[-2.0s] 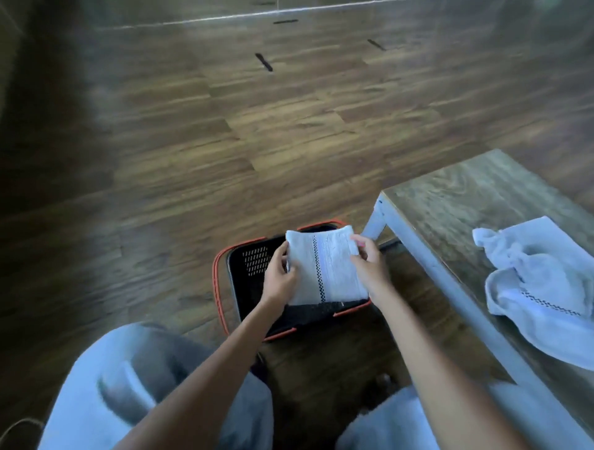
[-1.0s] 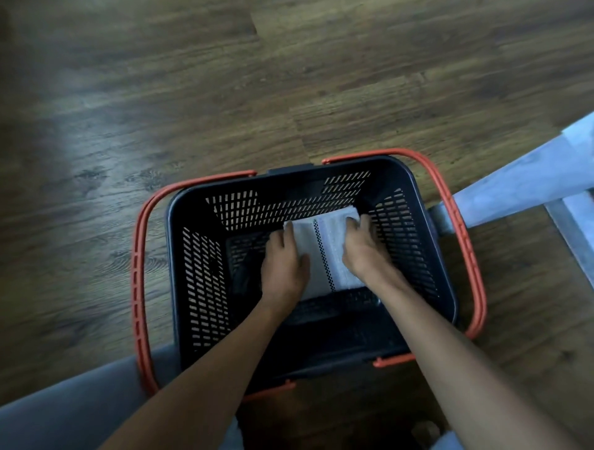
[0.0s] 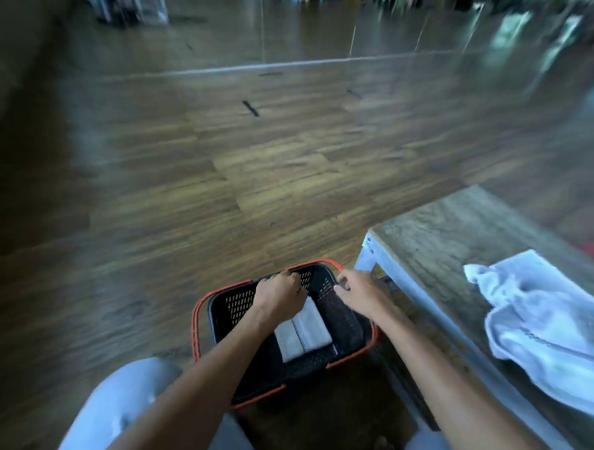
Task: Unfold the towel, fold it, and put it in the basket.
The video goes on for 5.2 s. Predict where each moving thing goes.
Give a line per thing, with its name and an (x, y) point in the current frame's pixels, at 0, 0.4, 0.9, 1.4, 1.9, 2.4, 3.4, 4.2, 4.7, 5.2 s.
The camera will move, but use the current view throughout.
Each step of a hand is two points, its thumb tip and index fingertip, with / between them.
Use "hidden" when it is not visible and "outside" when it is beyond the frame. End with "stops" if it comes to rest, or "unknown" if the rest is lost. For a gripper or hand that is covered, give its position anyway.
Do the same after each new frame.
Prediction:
white towel with checkered stripe: (540, 320) (540, 320) (540, 320) (531, 321) outside outside outside outside outside outside
left hand: (302, 284)/(293, 284) (419, 274)/(410, 263) outside/(574, 352) (553, 319)/(564, 304) outside unknown
right hand: (336, 285)/(337, 283) (460, 297)/(460, 296) outside (577, 354)/(576, 342) outside unknown

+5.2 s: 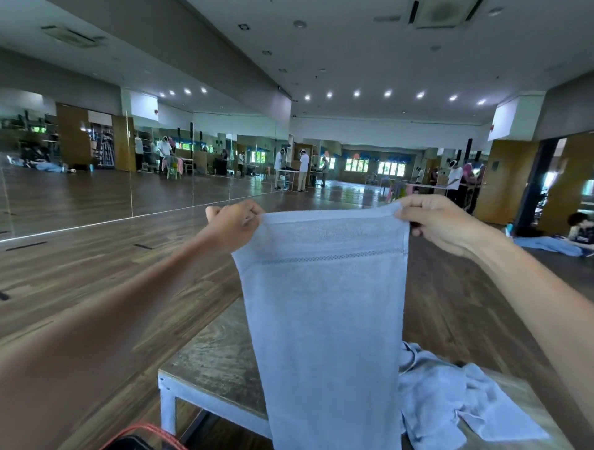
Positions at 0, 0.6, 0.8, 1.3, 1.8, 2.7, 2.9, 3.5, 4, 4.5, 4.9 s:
white towel with checkered stripe: (328, 334) (371, 341) (394, 332) (418, 324) (412, 327) (389, 329) (381, 357) (376, 402) (375, 411) (376, 409) (374, 406)
left hand: (257, 211)/(261, 215) (289, 228)/(285, 230) (312, 198)/(307, 204) (351, 189)/(341, 193) (340, 189)/(337, 193) (344, 203)/(340, 205) (335, 258)/(335, 259) (310, 405)/(310, 399) (306, 443)/(304, 433) (311, 428)/(311, 429) (297, 426)/(304, 426)
right hand: (395, 215)/(385, 215) (471, 210)/(462, 211) (506, 208)/(503, 213) (560, 196)/(560, 194) (554, 202)/(553, 199) (479, 216)/(482, 214) (460, 279)/(460, 279) outside/(452, 446) outside outside outside

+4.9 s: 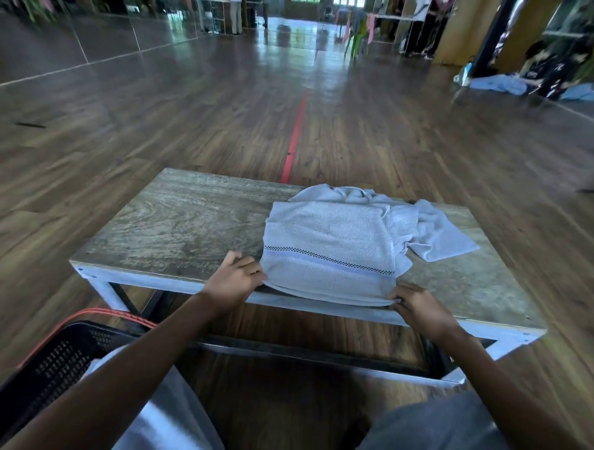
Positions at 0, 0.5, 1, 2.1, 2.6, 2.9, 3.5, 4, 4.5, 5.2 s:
white towel with checkered stripe: (329, 252) (339, 230) (373, 183) (379, 143) (382, 130) (384, 166) (341, 252) (335, 255) (335, 261) (333, 260)
left hand: (249, 283)/(256, 282) (248, 223)/(256, 218) (269, 26)/(269, 44) outside outside (242, 26)/(246, 31) (255, 161)/(255, 164) (269, 217)/(268, 220) (263, 269)/(266, 266) (268, 270)/(265, 275)
right hand: (392, 308)/(389, 303) (430, 248)/(427, 250) (559, 61)/(544, 68) outside outside/(579, 3) (592, 23)/(561, 37) (450, 172)/(445, 174) (415, 237)/(409, 234) (402, 290)/(397, 283) (399, 294)/(395, 287)

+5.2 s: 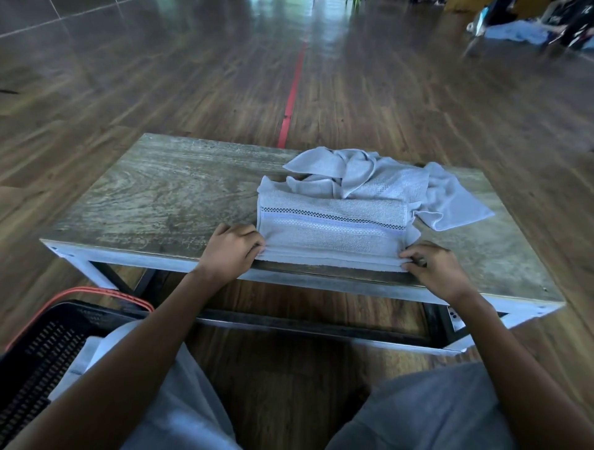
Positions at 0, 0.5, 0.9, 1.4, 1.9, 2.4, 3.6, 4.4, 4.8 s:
white towel with checkered stripe: (332, 232) (332, 232) (327, 248) (352, 213) outside outside (332, 234) (328, 230) (321, 231)
left hand: (259, 244)/(258, 250) (267, 270)/(263, 247) (254, 272)/(255, 263) (231, 153)/(235, 154) outside outside (268, 194)/(258, 198) (315, 240)/(307, 214) (300, 233)/(275, 199)
right hand: (405, 267)/(400, 260) (394, 281)/(398, 259) (404, 297)/(407, 284) (494, 176)/(484, 173) outside outside (408, 208)/(407, 210) (353, 242)/(355, 222) (363, 235)/(381, 208)

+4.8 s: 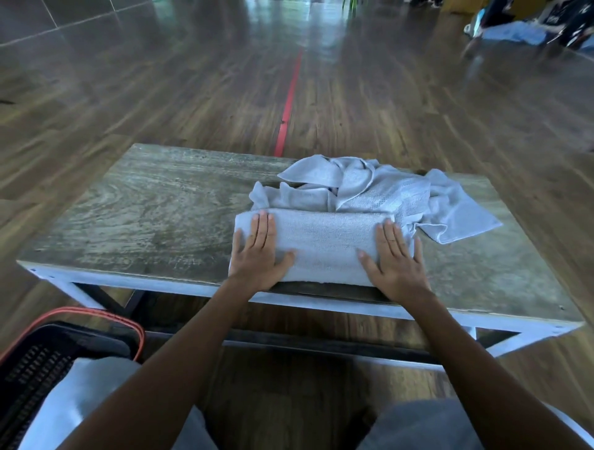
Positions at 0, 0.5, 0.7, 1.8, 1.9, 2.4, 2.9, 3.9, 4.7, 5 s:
white towel with checkered stripe: (317, 247) (318, 248) (318, 248) (309, 245) (298, 241) (275, 235) (273, 248) (321, 248) (345, 273) (343, 270)
left hand: (294, 250)/(268, 214) (224, 251)/(208, 235) (231, 241)/(225, 231) (366, 266)/(366, 263) (346, 257)/(343, 250) (252, 254)/(244, 255) (223, 263)/(213, 255) (275, 221)/(279, 214) (327, 232)/(325, 218) (333, 254)/(328, 228)
right hand: (362, 252)/(381, 222) (404, 264)/(416, 251) (423, 249)/(422, 238) (374, 211)/(373, 207) (363, 198)/(361, 196) (261, 194)/(257, 189) (234, 214)/(236, 213) (355, 220)/(347, 205) (384, 244)/(383, 232) (358, 262)/(370, 237)

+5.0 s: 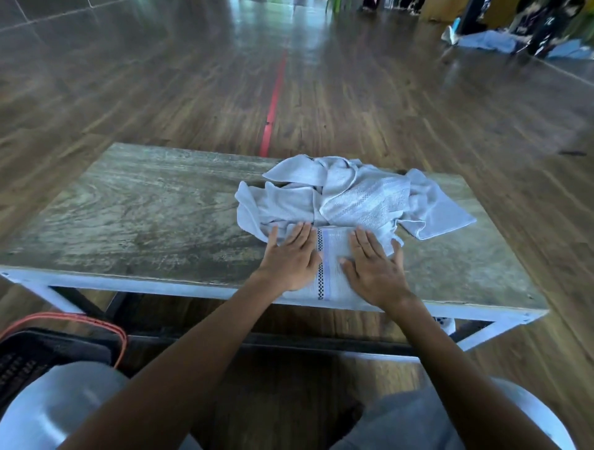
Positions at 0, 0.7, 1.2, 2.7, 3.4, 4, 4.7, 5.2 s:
white towel with checkered stripe: (329, 266) (320, 255) (321, 255) (323, 254) stops
left hand: (318, 251)/(313, 226) (301, 280)/(299, 272) (302, 281)/(293, 292) (343, 250)/(340, 226) (342, 250)/(339, 224) (333, 246)/(329, 222) (299, 254)/(286, 228) (303, 242)/(290, 223)
right hand: (343, 258)/(353, 234) (304, 252)/(328, 221) (304, 251)/(327, 221) (355, 271)/(354, 275) (351, 273)/(358, 277) (383, 265)/(387, 283) (352, 248)/(368, 231) (344, 251)/(352, 260)

